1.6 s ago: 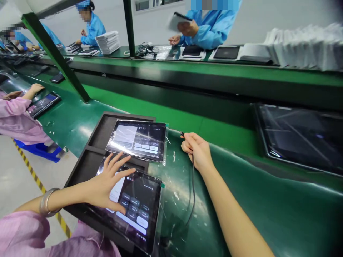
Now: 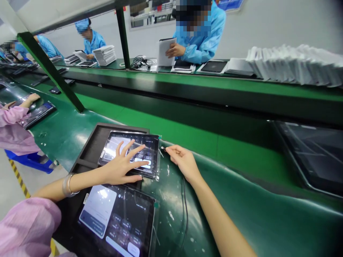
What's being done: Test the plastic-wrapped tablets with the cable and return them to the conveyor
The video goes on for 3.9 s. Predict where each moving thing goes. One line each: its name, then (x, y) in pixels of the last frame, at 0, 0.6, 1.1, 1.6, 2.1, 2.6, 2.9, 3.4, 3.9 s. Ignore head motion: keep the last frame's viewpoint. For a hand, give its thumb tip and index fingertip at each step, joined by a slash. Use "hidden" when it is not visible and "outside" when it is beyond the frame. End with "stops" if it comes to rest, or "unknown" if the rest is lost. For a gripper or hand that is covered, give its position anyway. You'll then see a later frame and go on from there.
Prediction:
black charging cable: (184, 196) (185, 201) (185, 201) (184, 185) (184, 181) (192, 185) (190, 186) (190, 186) (188, 188)
left hand: (141, 176)/(149, 163) outside/(159, 208) (134, 242)/(153, 201) (107, 141)/(108, 136) (107, 143)/(111, 141) (112, 141)/(116, 139) (122, 140)/(127, 134) (133, 139)/(139, 136) (127, 141)/(131, 134)
right hand: (166, 148)/(166, 153) (171, 146)/(169, 150) (165, 148)/(168, 153) (162, 144)/(168, 150) (161, 143)/(167, 150) (167, 147)/(175, 157) (169, 149)/(173, 158) (170, 150)/(172, 157) (170, 150)/(170, 156)

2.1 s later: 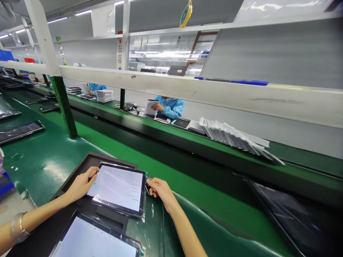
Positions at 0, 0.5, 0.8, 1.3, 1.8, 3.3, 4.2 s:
black charging cable: (163, 221) (171, 225) (169, 227) (169, 227) (167, 229) (185, 219) outside
left hand: (96, 173)/(100, 171) (100, 172)/(104, 170) (109, 171)/(115, 166) (120, 172)/(126, 170) (115, 173)/(119, 167) (145, 200)/(147, 180) (75, 237)/(86, 214)
right hand: (146, 179)/(150, 187) (151, 183)/(156, 195) (152, 185)/(154, 195) (153, 186)/(154, 194) (153, 186)/(152, 193) (181, 214)/(176, 224) outside

